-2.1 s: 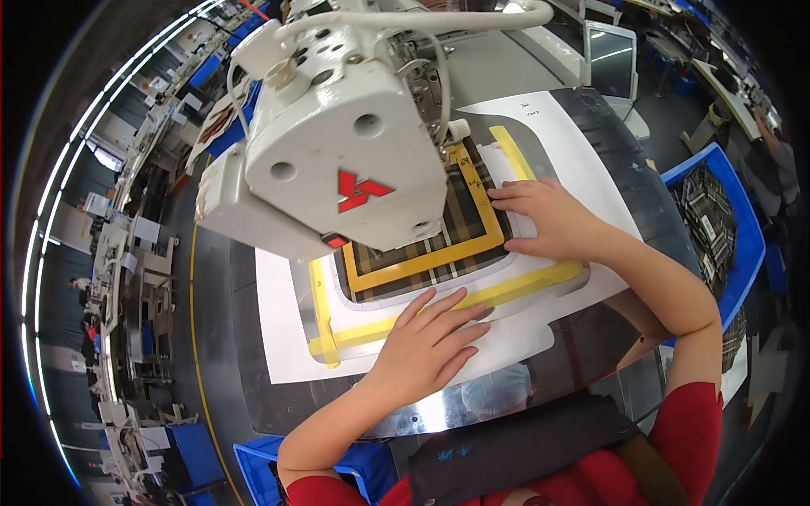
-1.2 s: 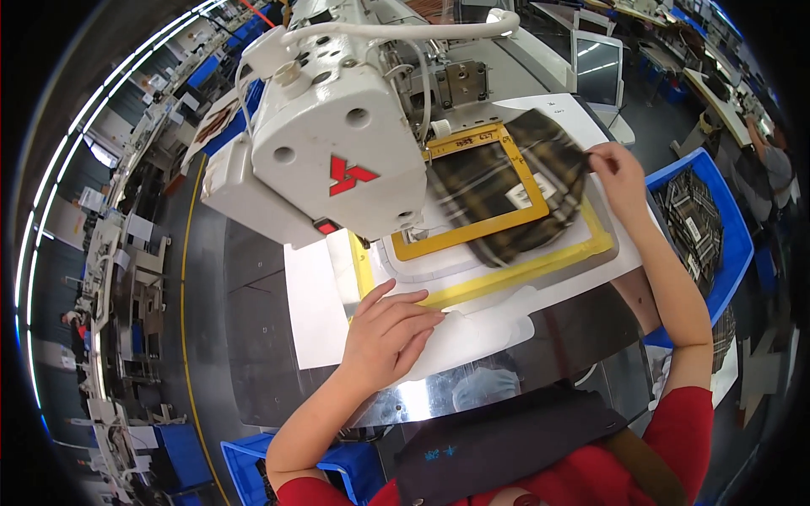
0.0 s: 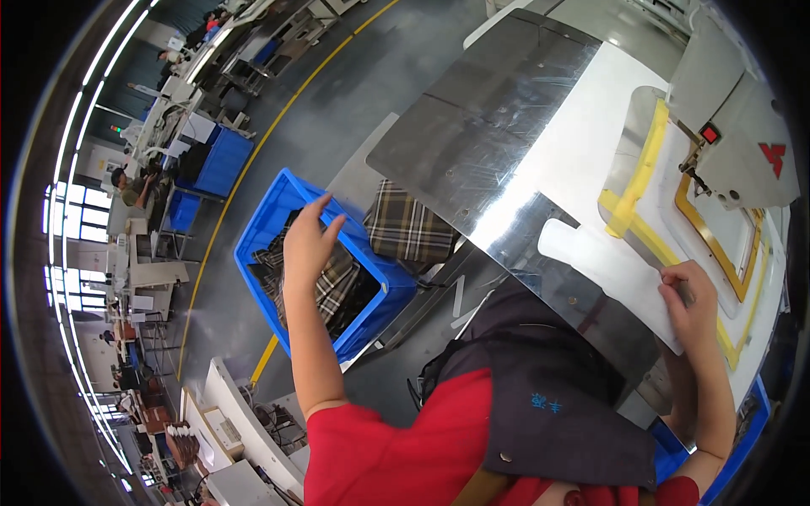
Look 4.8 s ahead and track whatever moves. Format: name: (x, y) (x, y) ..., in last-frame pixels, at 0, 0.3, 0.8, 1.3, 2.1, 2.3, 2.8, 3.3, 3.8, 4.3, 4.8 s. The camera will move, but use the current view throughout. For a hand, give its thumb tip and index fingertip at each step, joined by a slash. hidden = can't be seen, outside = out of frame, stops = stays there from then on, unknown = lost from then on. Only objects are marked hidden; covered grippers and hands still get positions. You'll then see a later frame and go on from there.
plain plaid fabric panel: (408, 225) hidden hidden hidden hidden hidden hidden hidden hidden hidden (387, 240)
single white interfacing strip: hidden (651, 265) (661, 303) (665, 287) (666, 211) (668, 214) (687, 229) (689, 232) (702, 225) (695, 219) (712, 239)
bunch of white interfacing strips: (607, 272) (607, 272) (640, 311) (640, 306) (640, 306) (640, 306) (640, 306) (640, 306) (623, 291) (644, 297) (624, 299)
left hand: (343, 220)/(330, 195) (636, 293)/(671, 238) (645, 299)/(650, 277) (648, 289)/(642, 279) (653, 267)/(678, 233) (655, 265)/(678, 230) (650, 261)/(677, 229) (630, 317)/(671, 291) (622, 331)/(658, 319) (620, 287)/(648, 261) (431, 243)/(422, 235)
right hand: (665, 289)/(668, 282) (681, 286)/(686, 278) (694, 337)/(697, 330) (669, 297)/(677, 279) (677, 222)/(686, 231) (679, 226)/(689, 235) (707, 264)/(718, 276) (732, 252)/(731, 264) (737, 257)/(733, 257) (671, 238)/(670, 208) (710, 318)/(713, 292)

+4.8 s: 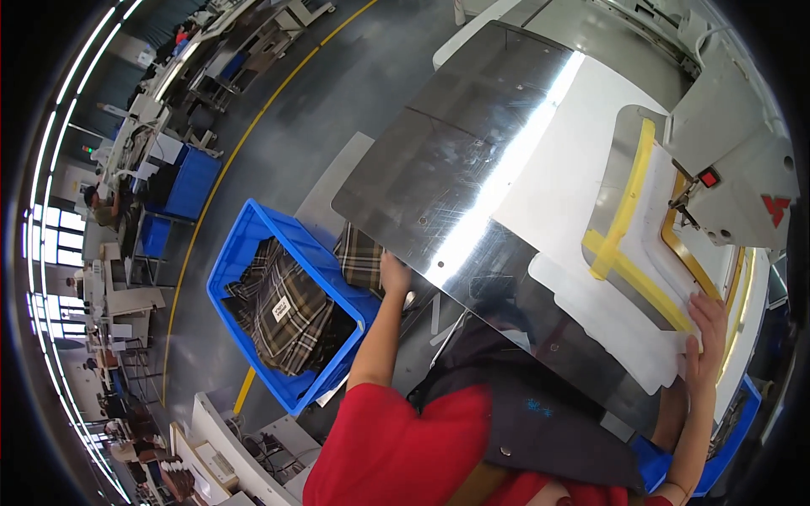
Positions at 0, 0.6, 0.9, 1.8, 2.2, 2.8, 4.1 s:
plain plaid fabric panel: (361, 257) (377, 246) (376, 143) (550, 185) (600, 224) (656, 263) (705, 247)
left hand: (405, 259)/(396, 251) (355, 219)/(361, 213) (397, 146)/(402, 145) (593, 134)/(591, 117) (581, 111)/(584, 101) (618, 164)/(620, 149) (602, 282)/(622, 260)
right hand: (691, 332)/(694, 306) (632, 396)/(638, 356) (605, 392)/(605, 356) (583, 251)/(574, 218) (643, 301)/(645, 271) (726, 271)/(726, 267) (669, 341)/(686, 324)

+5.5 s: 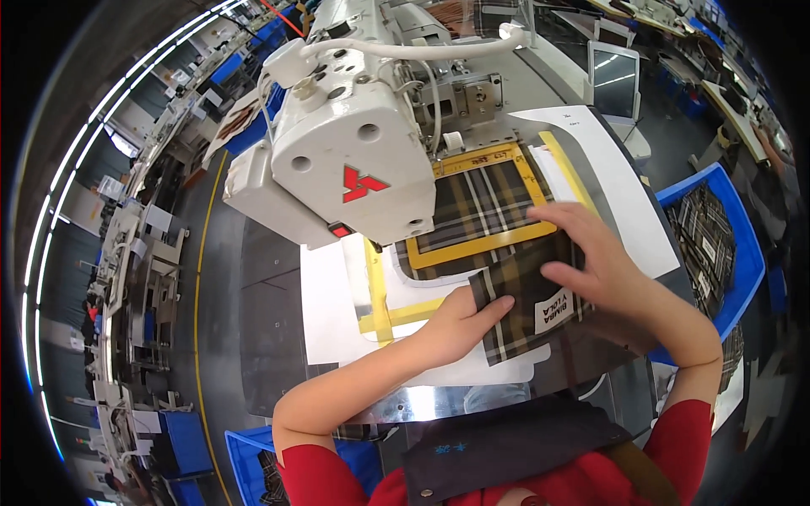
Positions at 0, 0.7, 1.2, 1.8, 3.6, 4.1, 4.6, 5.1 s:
plaid fabric piece with white label: (529, 293) (461, 221) (490, 207) (493, 210) (478, 231) (473, 227) (477, 223) (481, 223)
left hand: (511, 295)/(519, 285) (390, 238)/(394, 215) (413, 235)/(417, 207) (424, 235)/(430, 210) (399, 225)/(406, 209) (394, 227)/(390, 214) (433, 262)/(435, 230) (442, 257)/(443, 230)
right hand: (543, 267)/(536, 212) (448, 173)/(457, 172) (448, 281)/(433, 258) (467, 265)/(450, 251) (460, 224)/(449, 203) (468, 231)/(458, 208) (528, 210)/(520, 185) (535, 208)/(525, 182)

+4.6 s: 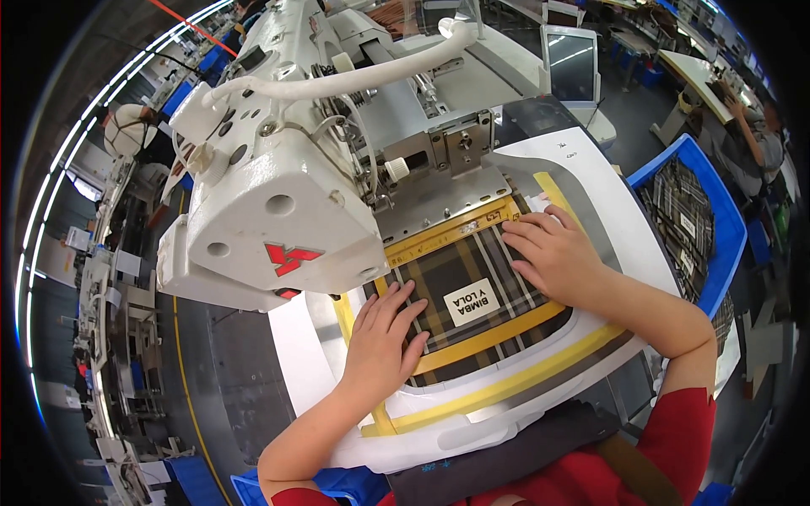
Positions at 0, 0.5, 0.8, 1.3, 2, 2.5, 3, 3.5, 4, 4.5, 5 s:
plaid fabric piece with white label: (466, 288) (456, 292) (456, 292) (473, 284) (478, 282) (469, 277) (465, 277) (467, 268) (458, 260) (432, 256) (423, 257)
left hand: (423, 334)/(421, 302) (431, 327)/(430, 298) (429, 327)/(429, 299) (434, 322)/(434, 293) (491, 295)/(489, 262) (494, 287)/(490, 251) (495, 287)/(494, 252) (499, 317)/(505, 298) (492, 310)/(495, 290) (473, 283)/(469, 260) (456, 291)/(448, 259)
right hand: (518, 265)/(510, 238) (526, 260)/(515, 233) (525, 258)/(514, 233) (519, 266)/(508, 238) (513, 271)/(500, 242) (531, 297)/(513, 273) (538, 315)/(524, 298) (534, 313)/(520, 294) (525, 299)/(512, 283) (516, 275)/(495, 254) (510, 266)/(489, 245)

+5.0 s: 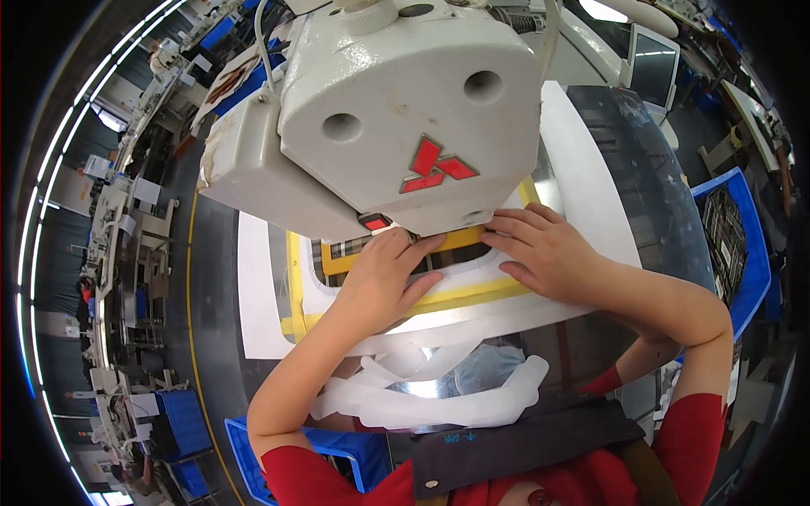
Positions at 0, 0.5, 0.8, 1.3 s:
plaid fabric piece with white label: (392, 243) (368, 246) stops
bunch of white interfacing strips: (430, 398) (401, 394) (402, 376) (391, 360)
left hand: (437, 282)/(435, 243) (442, 431)/(458, 390) (427, 391)/(435, 361) (417, 434)/(446, 405)
right hand: (507, 265)/(487, 236) (510, 402)/(492, 391) (488, 368)/(477, 354) (491, 250)/(486, 203)

